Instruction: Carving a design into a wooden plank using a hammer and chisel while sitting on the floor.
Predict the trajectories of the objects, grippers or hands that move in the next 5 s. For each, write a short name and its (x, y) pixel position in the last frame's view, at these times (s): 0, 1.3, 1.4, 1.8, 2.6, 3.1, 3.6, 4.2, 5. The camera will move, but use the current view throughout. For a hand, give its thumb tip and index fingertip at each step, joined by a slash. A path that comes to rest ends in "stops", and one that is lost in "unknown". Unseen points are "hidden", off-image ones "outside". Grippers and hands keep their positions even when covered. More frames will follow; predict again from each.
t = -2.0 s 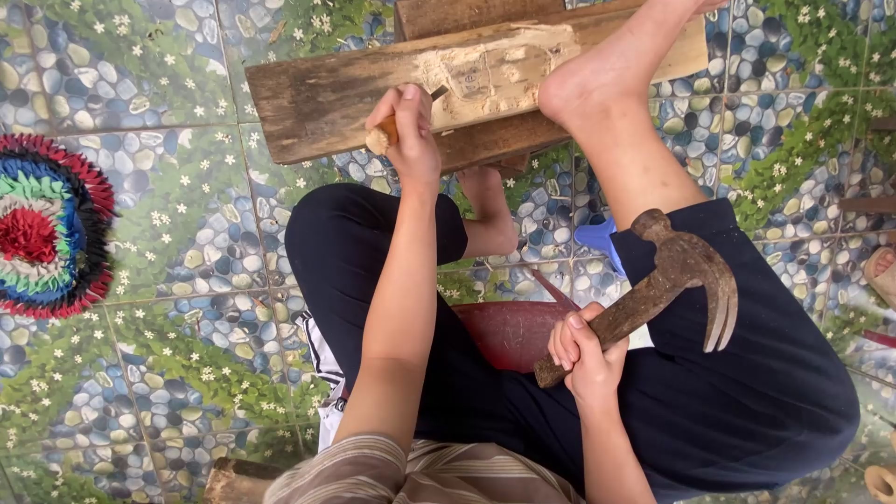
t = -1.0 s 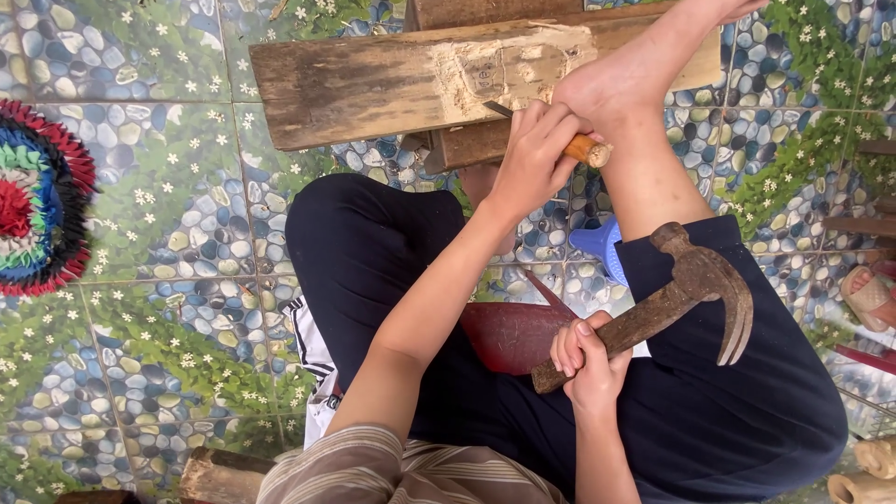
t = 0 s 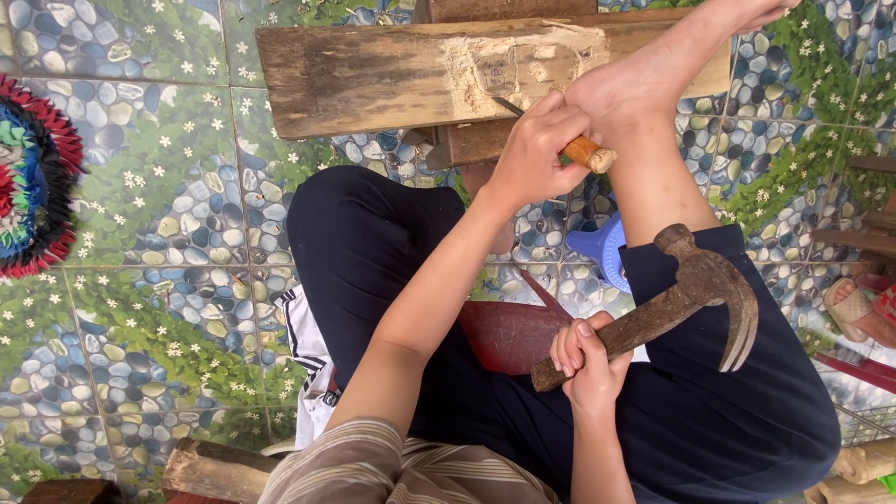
claw hammer with wooden handle: (655, 315) (649, 224) (726, 296) (697, 308) (671, 266) (684, 266) (665, 295) (690, 335) (663, 284)
chisel with orange wooden handle: (564, 139) (558, 118) (560, 121) (555, 123) (585, 187) (547, 146) (544, 137) (544, 138) (554, 173)
left hand: (593, 138)/(569, 156) (588, 105)/(563, 125) (585, 107)/(563, 129) (586, 101)/(562, 133) (624, 162)/(600, 199) (575, 115)/(552, 151) (571, 103)/(550, 143) (577, 115)/(548, 149) (587, 153)/(564, 181)
right hand: (579, 324)/(584, 345) (575, 256)/(572, 267) (612, 277)/(605, 291) (602, 275)/(587, 304) (583, 282)/(586, 295) (592, 283)/(595, 299) (568, 289)/(572, 319) (602, 298)/(588, 321) (601, 289)/(581, 313)

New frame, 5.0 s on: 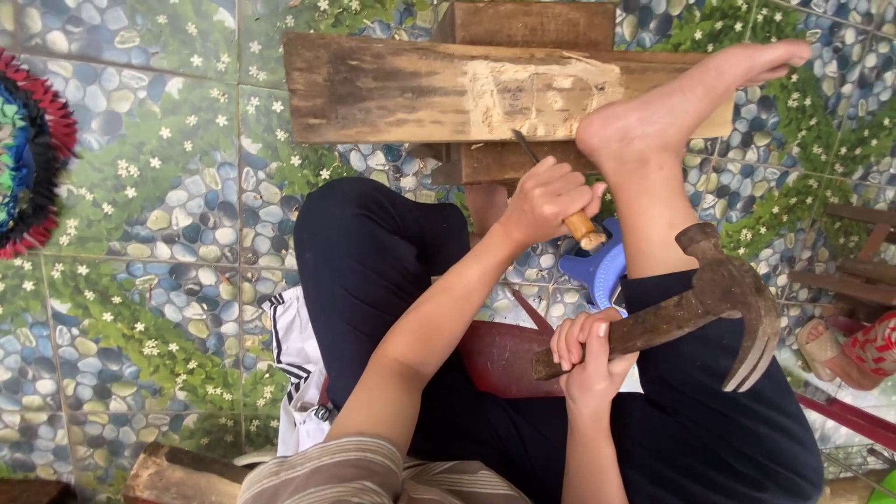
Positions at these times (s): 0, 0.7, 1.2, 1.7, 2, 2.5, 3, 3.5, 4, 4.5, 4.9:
claw hammer with wooden handle: (665, 321) (678, 317) (738, 295) (653, 246) (729, 308) (818, 399) (673, 271) (702, 284) (693, 269) (702, 276) (699, 279)
chisel with orange wooden handle: (564, 203) (573, 165) (584, 134) (585, 136) (582, 138) (580, 139) (561, 174) (565, 155) (571, 143) (571, 162) (576, 159)
left hand: (599, 187)/(573, 211) (613, 145)/(580, 172) (613, 112)/(587, 145) (612, 120)/(599, 144) (618, 130)/(589, 146) (603, 121)/(586, 150) (594, 152)/(569, 182) (590, 128)/(572, 160) (595, 121)/(580, 146) (603, 151)/(586, 164) (604, 150)/(587, 161)
right hand: (604, 320)/(582, 342) (617, 320)/(592, 343) (637, 298)/(630, 336) (585, 279)/(587, 304) (618, 304)/(619, 333) (719, 344)/(723, 366) (601, 287)/(598, 308) (621, 295)/(619, 320) (619, 285)/(620, 304) (628, 288)/(628, 309) (624, 292)/(625, 315)

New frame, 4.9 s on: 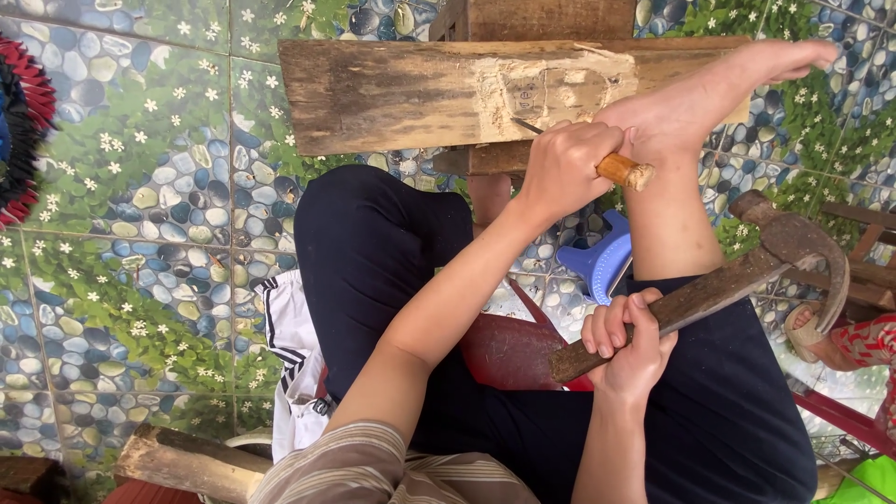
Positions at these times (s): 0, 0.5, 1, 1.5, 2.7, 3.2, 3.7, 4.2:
claw hammer with wooden handle: (714, 290) (686, 288) (636, 261) (652, 263) (655, 267) (626, 264) (677, 254) (682, 280)
chisel with orange wooden handle: (594, 158) (587, 149) (568, 121) (561, 122) (559, 130) (558, 130) (557, 128) (566, 135)
left hand: (624, 150)/(606, 162) (605, 154)/(611, 148) (587, 99)/(572, 138) (572, 120)/(555, 140) (580, 123)/(557, 151) (579, 131)/(557, 150) (579, 113)/(552, 142) (589, 115)/(560, 153)
right hand: (637, 298)/(636, 322) (594, 312)/(591, 319) (591, 287)/(591, 332) (617, 297)/(601, 329) (611, 307)/(597, 327) (585, 292)/(582, 330) (624, 288)/(628, 337) (615, 290)/(605, 334)

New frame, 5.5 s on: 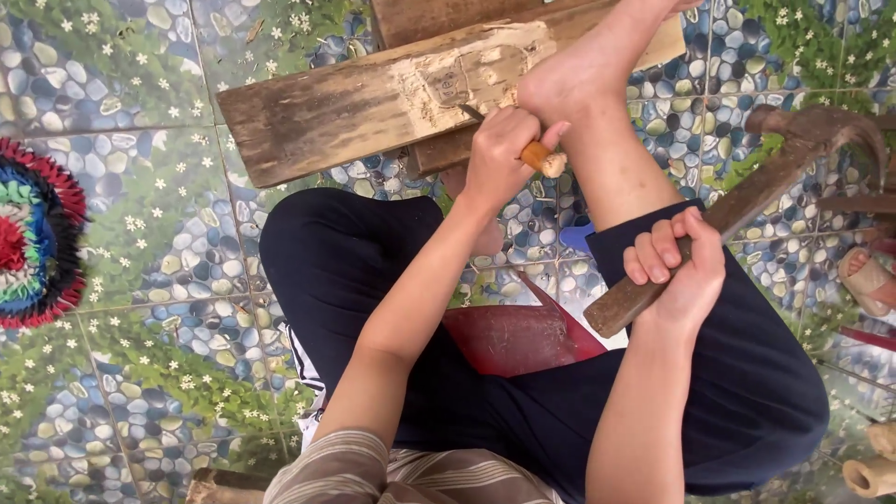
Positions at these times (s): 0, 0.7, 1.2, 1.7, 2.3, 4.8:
claw hammer with wooden handle: (739, 207) (619, 198) (596, 197) (664, 198) hidden (769, 418)
chisel with orange wooden handle: (524, 146) (506, 101) (514, 111) (512, 118) (284, 152) (415, 60)
left hand: (565, 128)/(532, 151) (530, 73)/(517, 111) (541, 88)/(524, 114) (535, 102)/(519, 129) (299, 101)/(329, 146) (439, 34)/(423, 66)
right hand: (689, 211)/(682, 235) (564, 254)/(569, 260) (553, 245)/(555, 253) (584, 241)/(592, 258) unknown

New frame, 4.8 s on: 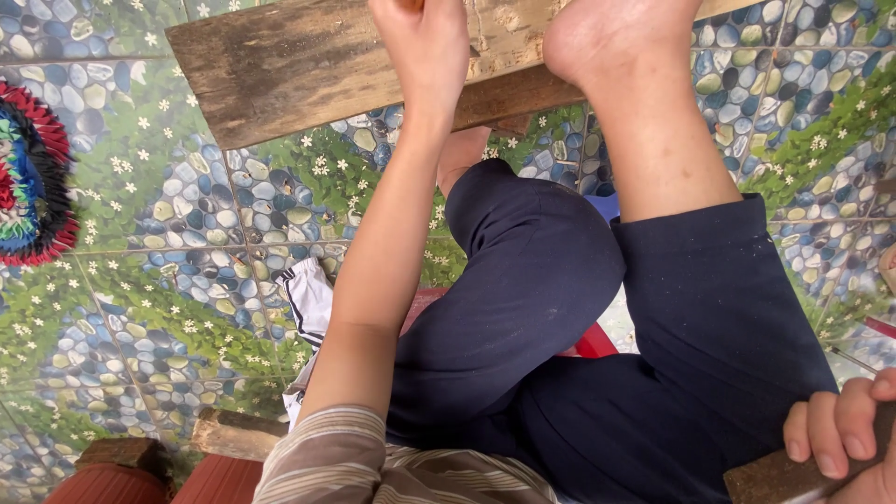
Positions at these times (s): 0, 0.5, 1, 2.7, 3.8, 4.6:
claw hammer with wooden handle: (787, 476) (788, 466) (781, 464) (788, 469) outside (887, 431)
chisel with orange wooden handle: (410, 4) (430, 9) (448, 13) (437, 5) outside outside
right hand: outside/(882, 398) outside/(870, 379) outside/(861, 372) outside/(879, 380) outside/(869, 389) outside/(882, 387)

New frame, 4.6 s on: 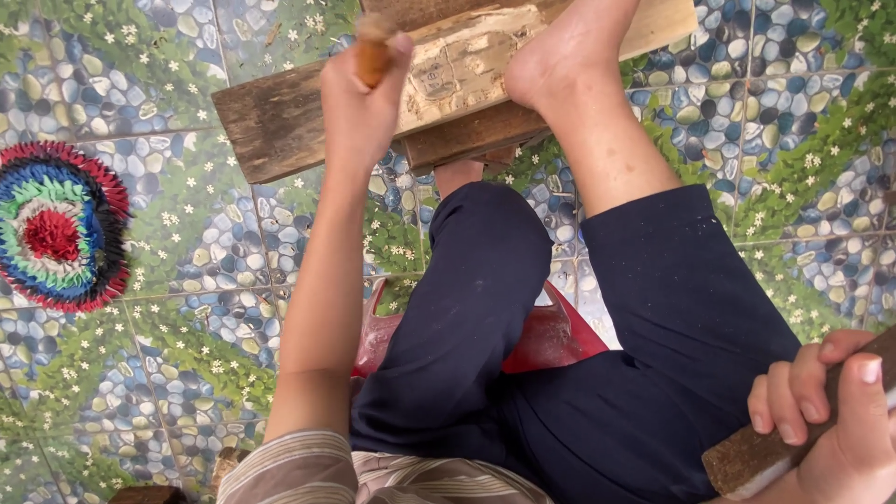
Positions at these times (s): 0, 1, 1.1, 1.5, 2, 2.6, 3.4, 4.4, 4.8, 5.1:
claw hammer with wooden handle: (833, 399) outside outside (822, 407) (750, 445) (728, 440) (738, 442) (670, 225) (645, 187) (656, 212)
chisel with orange wooden handle: (372, 59) (375, 99) (330, 48) (389, 33) (407, 57) (372, 96) (399, 121) (522, 110) (506, 117) (500, 108)
left hand: (405, 39)/(387, 97) (394, 99)/(386, 111) (325, 75)/(333, 31) (433, 3)/(418, 12) (456, 45)/(423, 86) (398, 80)/(401, 98) (445, 88)/(427, 128) (543, 118)/(536, 119) (539, 114)/(512, 132) (530, 106)/(502, 126)
right hand: (866, 362)/(825, 359) (866, 366)/(819, 367) (864, 362)/(822, 367) (875, 379)/(818, 362) (854, 349)/(816, 353) (830, 348)/(794, 343) (837, 349)/(801, 348) (597, 257)/(593, 271) (584, 244)/(585, 244) (562, 252)/(562, 264)

